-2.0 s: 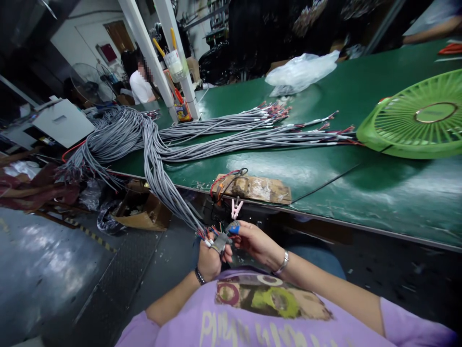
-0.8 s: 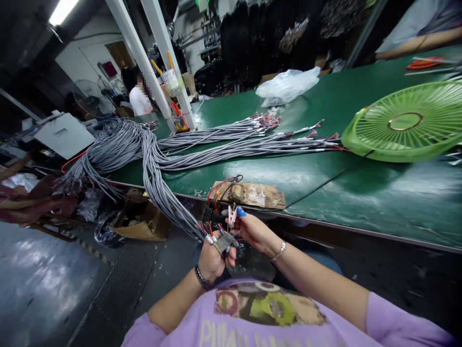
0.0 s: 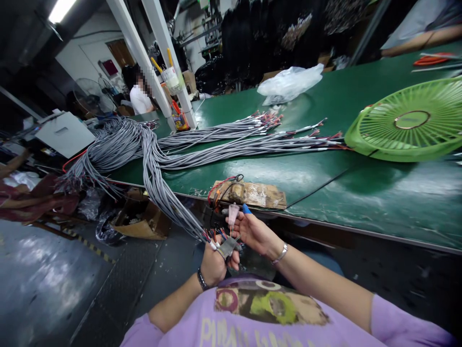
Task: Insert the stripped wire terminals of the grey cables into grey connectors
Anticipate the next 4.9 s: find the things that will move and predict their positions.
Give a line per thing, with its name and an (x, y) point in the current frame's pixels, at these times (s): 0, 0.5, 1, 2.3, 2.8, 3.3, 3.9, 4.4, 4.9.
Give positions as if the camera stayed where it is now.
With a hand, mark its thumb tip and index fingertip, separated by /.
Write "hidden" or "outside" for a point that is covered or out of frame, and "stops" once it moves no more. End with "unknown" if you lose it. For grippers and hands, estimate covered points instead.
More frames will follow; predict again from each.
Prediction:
left hand: (233, 238)/(233, 246) (233, 231)/(234, 242) (233, 233)/(234, 244) (230, 227)/(232, 237) (228, 235)/(232, 245) (228, 230)/(230, 237) (226, 233)/(229, 240) (227, 229)/(227, 232) (232, 237)/(231, 235)

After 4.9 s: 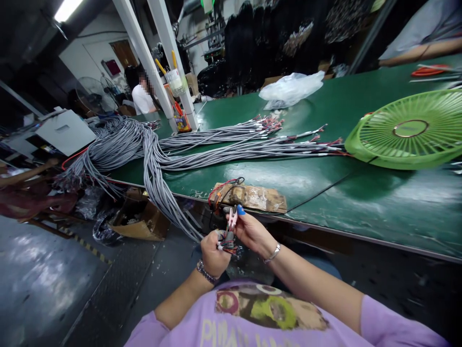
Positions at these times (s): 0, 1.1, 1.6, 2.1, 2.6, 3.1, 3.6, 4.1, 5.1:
bunch of grey cables: (176, 213) (180, 228) (178, 231) (177, 228) (177, 229) (177, 229) (177, 226) (177, 225) (177, 221)
left hand: (232, 240)/(231, 238) (248, 262)/(249, 254) (246, 257)/(242, 266) (230, 243)/(235, 254) (236, 248)/(235, 259) (237, 250)/(232, 254) (235, 246)/(234, 256) (237, 248)/(235, 259) (237, 247)/(236, 261)
right hand: (235, 207)/(230, 213) (239, 254)/(236, 251) (231, 247)/(237, 249) (231, 240)/(235, 242) (230, 240)/(234, 245) (231, 243)/(233, 247) (230, 241)/(236, 246) (228, 243)/(231, 246) (232, 236)/(235, 242)

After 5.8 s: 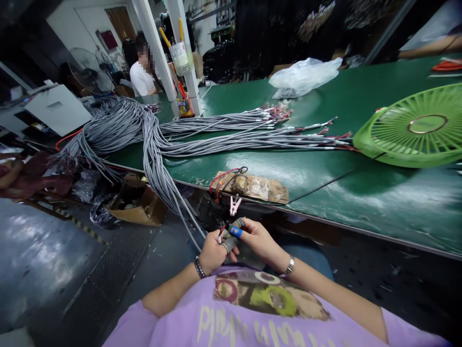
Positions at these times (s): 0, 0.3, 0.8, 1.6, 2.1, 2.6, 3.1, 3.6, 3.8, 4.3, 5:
left hand: (240, 236)/(235, 246) (233, 230)/(232, 239) (235, 231)/(232, 242) (228, 229)/(227, 239) (233, 230)/(230, 242) (232, 231)/(231, 242) (229, 229)/(228, 239) (225, 227)/(225, 234) (231, 229)/(229, 234) (234, 222)/(231, 227) (236, 228)/(232, 234)
right hand: (231, 229)/(235, 233) (236, 220)/(239, 225) (233, 228)/(236, 232) (230, 227)/(233, 230) (238, 218)/(240, 222) (231, 227)/(234, 232) (231, 227)/(234, 232) (237, 238)/(239, 237) (242, 207)/(237, 214) (239, 195)/(235, 204) (240, 197)/(233, 207)

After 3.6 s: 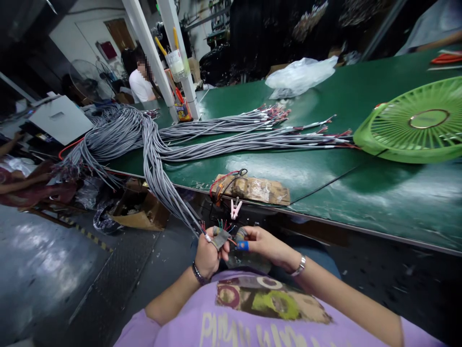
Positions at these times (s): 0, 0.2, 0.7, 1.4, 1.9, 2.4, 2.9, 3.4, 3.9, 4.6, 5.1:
left hand: (227, 231)/(227, 238) (232, 233)/(230, 239) (235, 226)/(233, 231) (237, 233)/(233, 238) (234, 228)/(232, 234) (235, 228)/(232, 235) (235, 230)/(233, 238) (235, 225)/(233, 232) (234, 226)/(233, 233) (237, 231)/(235, 238) (237, 227)/(235, 235)
right hand: (238, 242)/(241, 241) (243, 210)/(238, 217) (239, 198)/(236, 207) (240, 200)/(233, 210) (238, 201)/(233, 208) (239, 200)/(232, 207) (237, 204)/(233, 209) (240, 200)/(231, 207) (239, 201)/(231, 206) (239, 205)/(234, 212) (238, 201)/(231, 206)

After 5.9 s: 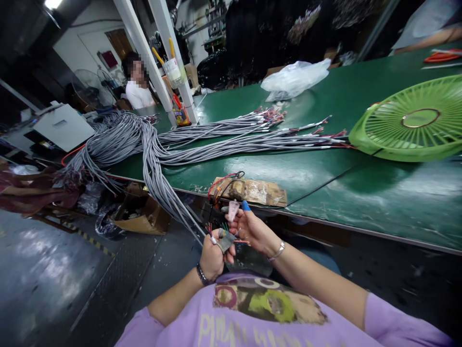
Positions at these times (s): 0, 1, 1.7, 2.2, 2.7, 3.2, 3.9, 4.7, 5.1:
left hand: (234, 235)/(232, 242) (234, 228)/(233, 237) (230, 228)/(229, 235) (233, 228)/(232, 237) (227, 230)/(226, 236) (228, 224)/(229, 230) (225, 231)/(225, 236) stops

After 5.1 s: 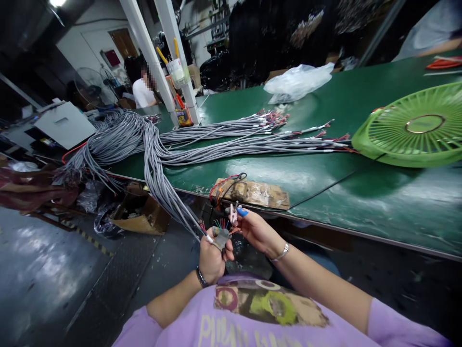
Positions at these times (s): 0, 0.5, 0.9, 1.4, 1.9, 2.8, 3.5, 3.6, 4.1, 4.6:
left hand: (226, 230)/(225, 236) (228, 226)/(226, 232) (225, 230)/(225, 235) (228, 226)/(226, 232) (227, 227)/(225, 234) (227, 237)/(224, 243) (235, 240)/(234, 249) (231, 234)/(231, 245) (238, 244)/(238, 254) (227, 232)/(230, 242)
right hand: (238, 208)/(234, 214) (237, 203)/(233, 208) (242, 204)/(232, 211) (241, 206)/(238, 215) (238, 204)/(233, 209) (238, 224)/(233, 232) (234, 234)/(233, 238) (236, 236)/(234, 236) (230, 236)/(233, 239) (231, 230)/(236, 235)

